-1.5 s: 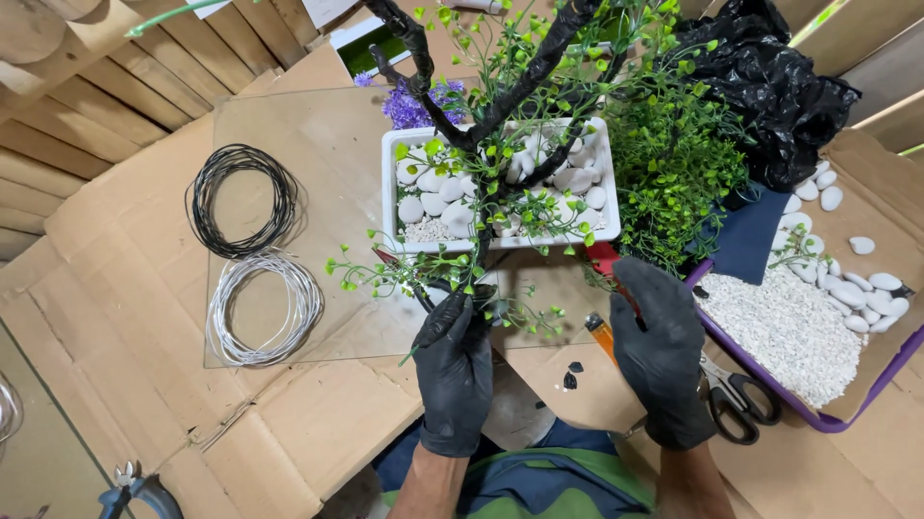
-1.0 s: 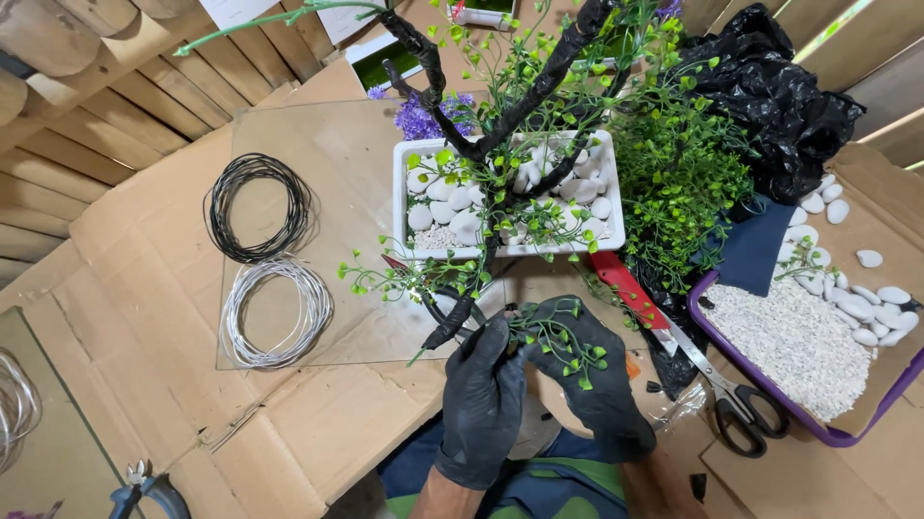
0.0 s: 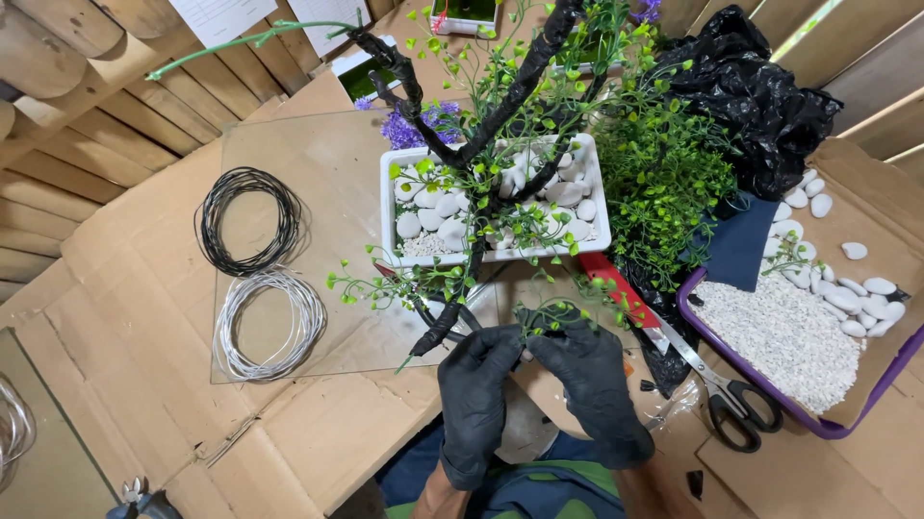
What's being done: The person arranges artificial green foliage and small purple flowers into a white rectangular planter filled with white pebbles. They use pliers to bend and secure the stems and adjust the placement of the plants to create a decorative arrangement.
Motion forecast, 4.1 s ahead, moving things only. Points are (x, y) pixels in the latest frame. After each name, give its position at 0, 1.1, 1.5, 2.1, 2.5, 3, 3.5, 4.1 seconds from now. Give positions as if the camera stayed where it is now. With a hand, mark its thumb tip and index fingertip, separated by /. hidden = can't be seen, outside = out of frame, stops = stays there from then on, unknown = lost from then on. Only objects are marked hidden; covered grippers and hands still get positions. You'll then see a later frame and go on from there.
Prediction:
green artificial leaf sprig: (556, 317) (546, 326) (540, 325) (555, 347) (566, 347) (566, 335) (572, 339) (573, 319)
left hand: (513, 342)/(519, 332) (504, 338)/(514, 351) (499, 338)/(504, 331) (501, 337)/(501, 365) (498, 330)/(510, 325) (501, 325)/(508, 343) (501, 330)/(512, 321) (472, 344)/(473, 306)
right hand: (532, 342)/(533, 322) (522, 347)/(525, 329) (510, 344)/(523, 331) (513, 362)/(519, 335) (523, 337)/(526, 332) (519, 337)/(525, 318) (520, 329)/(527, 316) (520, 301)/(529, 286)

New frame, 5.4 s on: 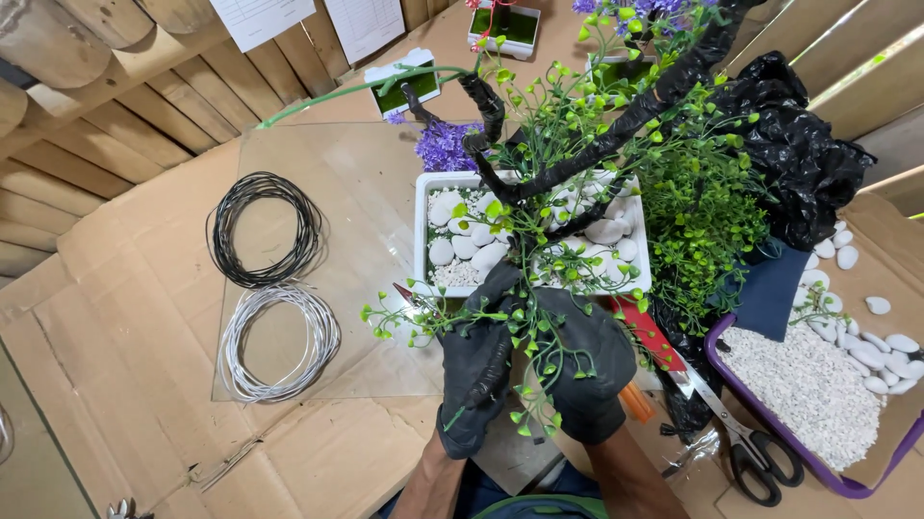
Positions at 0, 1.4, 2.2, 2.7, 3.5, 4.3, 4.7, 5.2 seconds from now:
green artificial leaf sprig: (543, 350) (543, 346) (533, 354) (536, 361) (552, 356) (544, 375) stops
left hand: (524, 299)/(506, 259) (525, 301)/(514, 273) (514, 307)/(520, 274) (514, 304)/(520, 277) (512, 304)/(517, 276) (452, 391)/(459, 372) (428, 413)/(432, 398) (415, 402)/(419, 390)
right hand: (534, 317)/(553, 298) (530, 313)/(549, 287) (525, 350)/(547, 299) (527, 348)/(543, 308) (533, 335)/(549, 303) (564, 394)/(565, 377) (554, 390)/(553, 374) (556, 391)/(555, 378)

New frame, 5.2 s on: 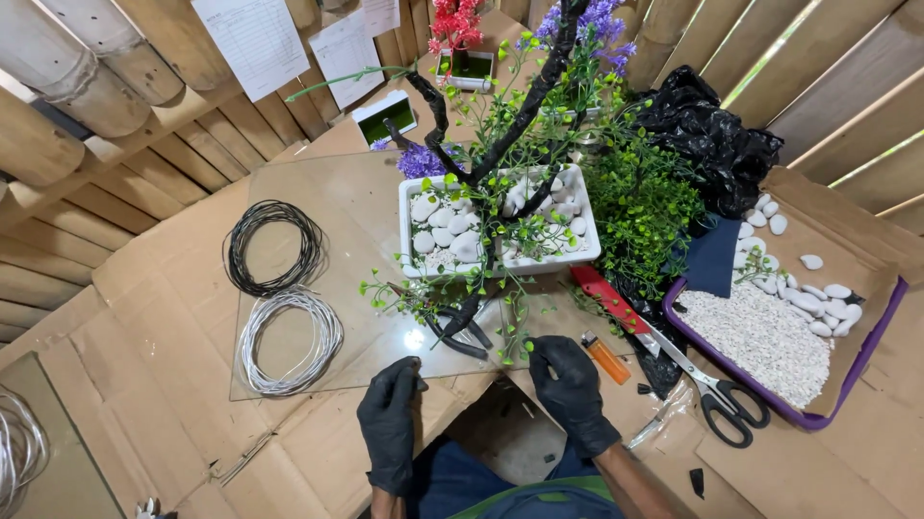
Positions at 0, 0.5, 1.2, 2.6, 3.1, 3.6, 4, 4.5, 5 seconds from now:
green artificial leaf sprig: hidden hidden hidden hidden hidden hidden (547, 397) (550, 377) (581, 358)
right hand: (534, 354)/(532, 343) (532, 356)/(530, 341) (534, 359)/(533, 341) (528, 357)/(528, 339) (589, 310)/(595, 280) (608, 325)/(608, 300) (582, 403)/(569, 382) (571, 379)/(574, 342) (566, 394)/(567, 384)

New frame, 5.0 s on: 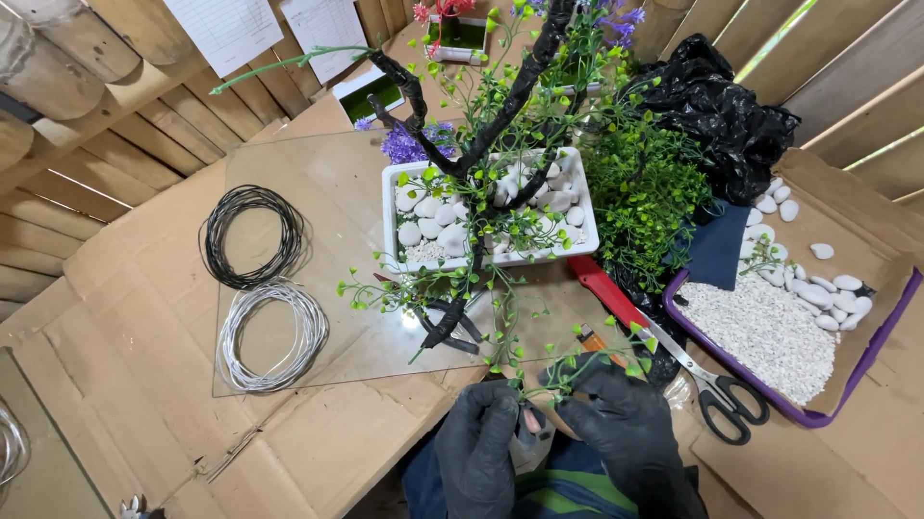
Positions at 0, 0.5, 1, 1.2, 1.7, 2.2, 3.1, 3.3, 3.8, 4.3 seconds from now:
green artificial leaf sprig: (577, 368) (566, 368) (595, 386) (605, 410) (596, 343) (565, 313) (556, 325) (555, 319) (522, 326) (548, 332)
left hand: (506, 401)/(518, 396) (495, 394)/(518, 416) (504, 399)/(515, 423) (499, 394)/(512, 429) (456, 374)/(474, 371) (461, 335)/(433, 305) (470, 327)/(450, 302) (468, 327)/(460, 304) stops
right hand: (561, 402)/(562, 390) (555, 416)/(557, 384) (530, 430)/(534, 390) (531, 412)/(527, 391) (523, 331)/(525, 328) (513, 326)/(501, 303) (500, 332)/(492, 317) (509, 336)/(492, 311) (484, 336)/(480, 307) (505, 342)/(483, 318)

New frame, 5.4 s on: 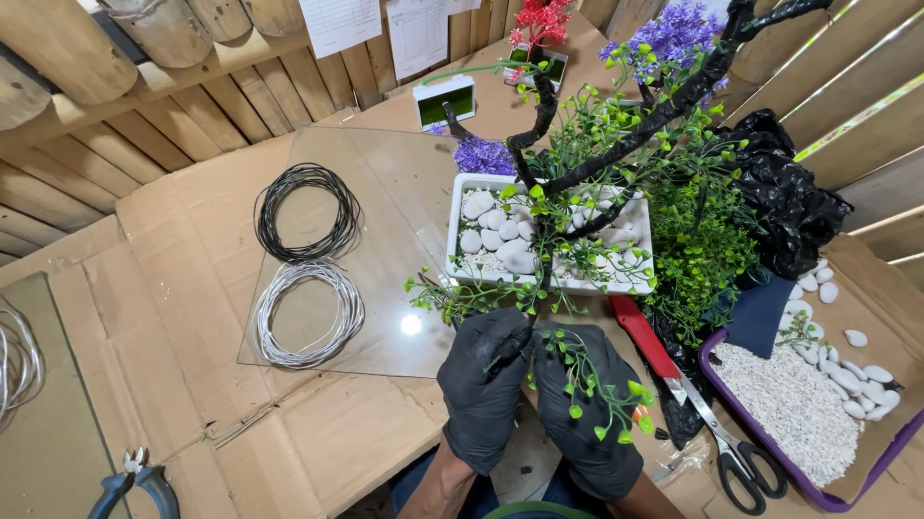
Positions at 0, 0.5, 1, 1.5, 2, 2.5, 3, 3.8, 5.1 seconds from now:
green artificial leaf sprig: (589, 378) (590, 372) (586, 368) (576, 368) (612, 372) (586, 378) (570, 366) stops
left hand: (522, 347)/(517, 320) (524, 347)/(516, 320) (522, 346)/(516, 320) (518, 349)/(516, 323) (522, 349)/(518, 320) (521, 349)/(519, 321) (520, 349)/(515, 321) (517, 351)/(514, 323) (496, 357)/(490, 335)
right hand: (540, 347)/(542, 333) (543, 348)/(547, 332) (542, 347)/(546, 329) (539, 342)/(545, 335) (529, 362)/(540, 328) (545, 348)/(555, 326) (537, 353)/(551, 326) (537, 355)/(548, 325) (627, 387)/(631, 364)

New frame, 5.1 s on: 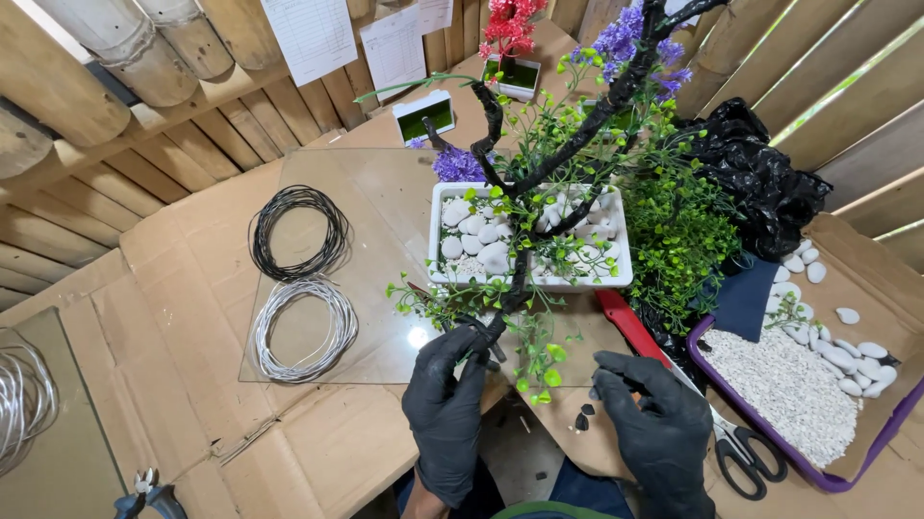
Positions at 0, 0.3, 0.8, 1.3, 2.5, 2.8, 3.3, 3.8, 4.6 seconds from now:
white planter with artificial tree and pebbles: (528, 234) (528, 234) (528, 234) (528, 234) (530, 234) (528, 232) (519, 224) stops
green artificial leaf sprig: hidden hidden hidden hidden (524, 340) (518, 334) (491, 321) (473, 305) (492, 319)
green artificial leaf sprig: (539, 358) (539, 358) (539, 358) (539, 358) (535, 370) (524, 364) (468, 329) (444, 299) (482, 322)
left hand: (476, 357)/(468, 335) (442, 372)/(441, 360) (434, 383)/(428, 362) (436, 379)/(433, 362) (460, 308)/(443, 282) (457, 306)/(430, 270) (463, 282)/(439, 260) (438, 293)/(426, 266) (438, 284)/(429, 249)
right hand: (606, 378)/(609, 355) (597, 373)/(603, 355) (581, 367)/(579, 351) (583, 365)/(584, 360) (626, 282)/(631, 260) (622, 283)/(629, 261) (607, 282)/(618, 261) (595, 279)/(608, 257) (606, 277)/(615, 263)

